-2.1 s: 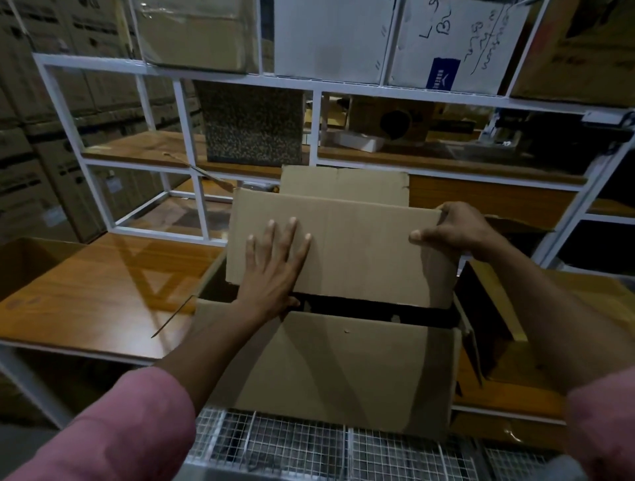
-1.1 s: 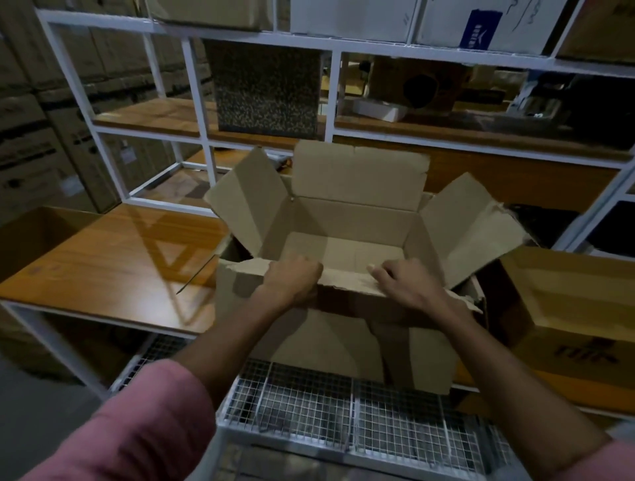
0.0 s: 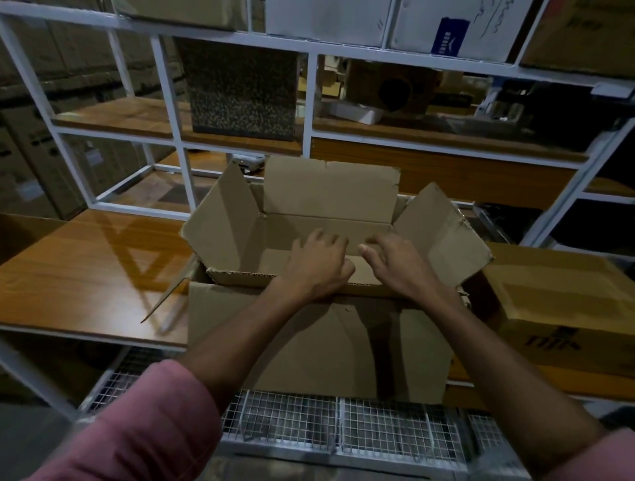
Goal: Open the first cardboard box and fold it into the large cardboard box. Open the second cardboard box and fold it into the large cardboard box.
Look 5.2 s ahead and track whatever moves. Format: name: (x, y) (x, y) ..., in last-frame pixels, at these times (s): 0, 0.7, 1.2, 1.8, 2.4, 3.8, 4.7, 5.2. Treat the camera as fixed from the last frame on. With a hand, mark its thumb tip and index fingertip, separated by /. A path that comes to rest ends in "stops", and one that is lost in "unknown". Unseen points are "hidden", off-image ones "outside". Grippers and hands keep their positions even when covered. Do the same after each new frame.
plain light brown cardboard box: (332, 248) (302, 256) stops
yellow-brown cardboard box: (561, 307) (561, 307) (544, 299) (517, 304) (504, 316) (516, 282) (515, 284) (512, 288)
left hand: (346, 260)/(342, 243) (551, 281)/(548, 244) (606, 317)/(582, 286) (550, 292)/(528, 271) (513, 254)/(491, 239) (540, 260)/(522, 221) (572, 233)/(539, 222) (562, 224)/(530, 209)
right hand: (361, 245)/(366, 243) (561, 265)/(559, 238) outside (584, 293)/(581, 285) (587, 269)/(592, 263) (623, 283)/outside outside outside

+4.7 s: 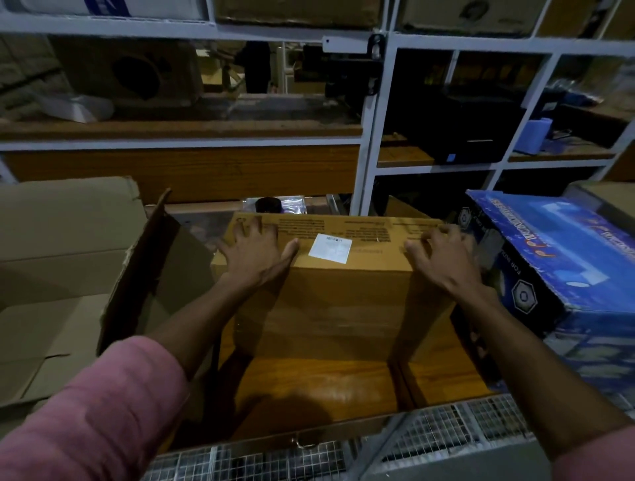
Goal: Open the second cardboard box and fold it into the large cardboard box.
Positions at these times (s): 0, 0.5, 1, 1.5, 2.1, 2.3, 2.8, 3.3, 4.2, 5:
yellow-brown cardboard box: (337, 283) (338, 273) (341, 280) (341, 321) (325, 307) (322, 303) (321, 298) (311, 304) (310, 305) (322, 297)
left hand: (296, 238)/(275, 226) (297, 225)/(278, 208) (294, 236)/(277, 214) (295, 307)/(264, 257) (277, 342)/(266, 320) (273, 331)/(261, 322) (328, 320)/(325, 294) (319, 320)/(310, 313) (317, 319)/(304, 304) (333, 316)/(320, 296)
right hand: (408, 242)/(425, 236) (390, 222)/(417, 211) (399, 238)/(417, 218) (413, 294)/(441, 253) (394, 343)/(403, 311) (381, 343)/(396, 314) (323, 333)/(328, 319) (349, 327)/(362, 309) (415, 310)/(421, 306) (429, 306)/(430, 300)

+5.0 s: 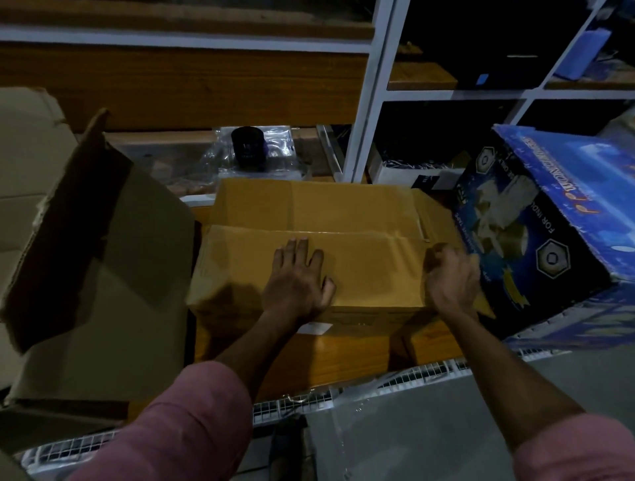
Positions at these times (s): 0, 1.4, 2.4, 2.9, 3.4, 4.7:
yellow-brown cardboard box: (317, 256) (342, 289) (344, 300) (327, 294) (328, 317) (308, 274)
left hand: (331, 279)/(315, 253) (340, 319)/(322, 312) (314, 298)/(289, 262) (255, 294)/(239, 290) (255, 327)/(236, 325) (303, 231)/(283, 190)
right hand: (440, 266)/(442, 259) (346, 324)/(350, 304) (340, 305)/(351, 326) (305, 305)/(318, 324) (316, 328)/(323, 346) (308, 226)/(314, 187)

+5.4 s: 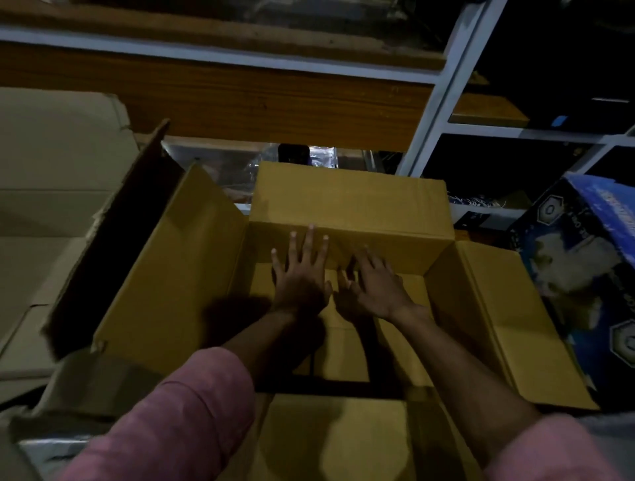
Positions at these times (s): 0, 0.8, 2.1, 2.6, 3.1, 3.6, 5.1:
yellow-brown cardboard box: (342, 317) (360, 470) (354, 418) hidden hidden hidden hidden
left hand: (330, 285)/(323, 238) (314, 419)/(285, 365) (284, 372)/(247, 324) (282, 385)/(208, 309) unknown
right hand: (349, 281)/(356, 251) (404, 439)/(413, 397) (442, 398)/(478, 359) outside unknown

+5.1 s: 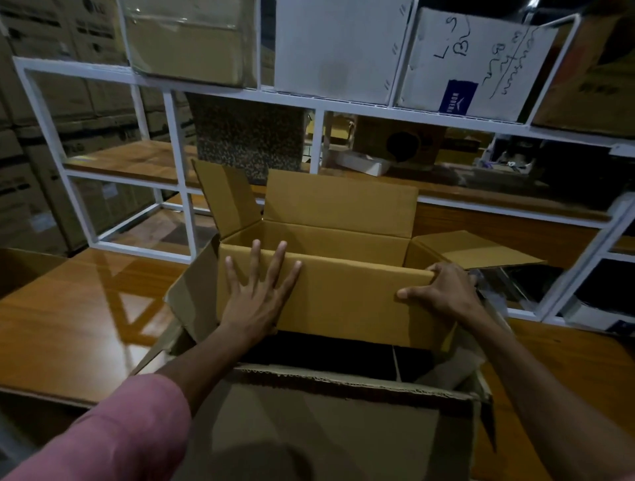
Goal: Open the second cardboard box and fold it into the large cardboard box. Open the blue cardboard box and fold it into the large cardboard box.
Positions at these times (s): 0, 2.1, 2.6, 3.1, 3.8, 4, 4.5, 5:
yellow-brown cardboard box: (335, 268) (333, 302) (395, 307) (463, 312) stops
left hand: (280, 332)/(291, 259) (288, 322)/(297, 310) unknown
right hand: (395, 293)/(422, 279) (369, 314)/(364, 298) unknown

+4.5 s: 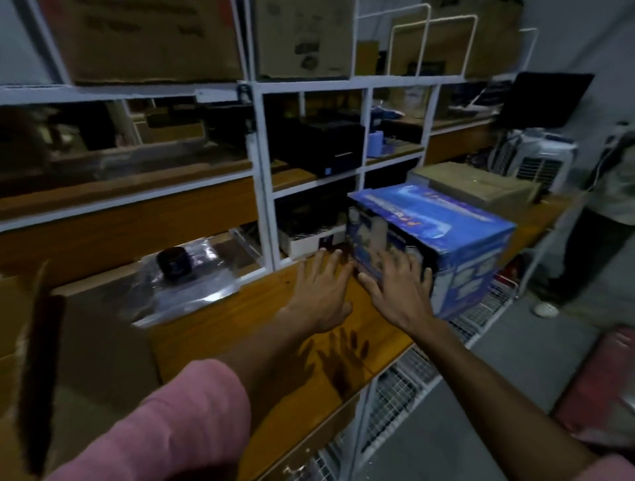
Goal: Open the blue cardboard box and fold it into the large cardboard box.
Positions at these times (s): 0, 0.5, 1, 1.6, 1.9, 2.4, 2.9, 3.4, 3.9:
blue printed cardboard box: (429, 246) (427, 252) (380, 248) (349, 268) (348, 271) (304, 259) (319, 305) (312, 305) (297, 303)
left hand: (351, 300)/(350, 258) (394, 279)/(388, 247) (357, 317)/(362, 276) (332, 305)/(332, 257) (327, 302)/(331, 253) (309, 358)/(302, 320) (307, 396)/(303, 344) (317, 321)/(294, 305) (295, 294)/(277, 292)
right hand: (362, 272)/(381, 251) (408, 253)/(423, 236) (354, 322)/(359, 316) (361, 277)/(365, 267) (347, 277)/(352, 256) (331, 330)/(325, 314) (344, 357)/(344, 338) (325, 291)/(326, 286) (311, 290)/(305, 280)

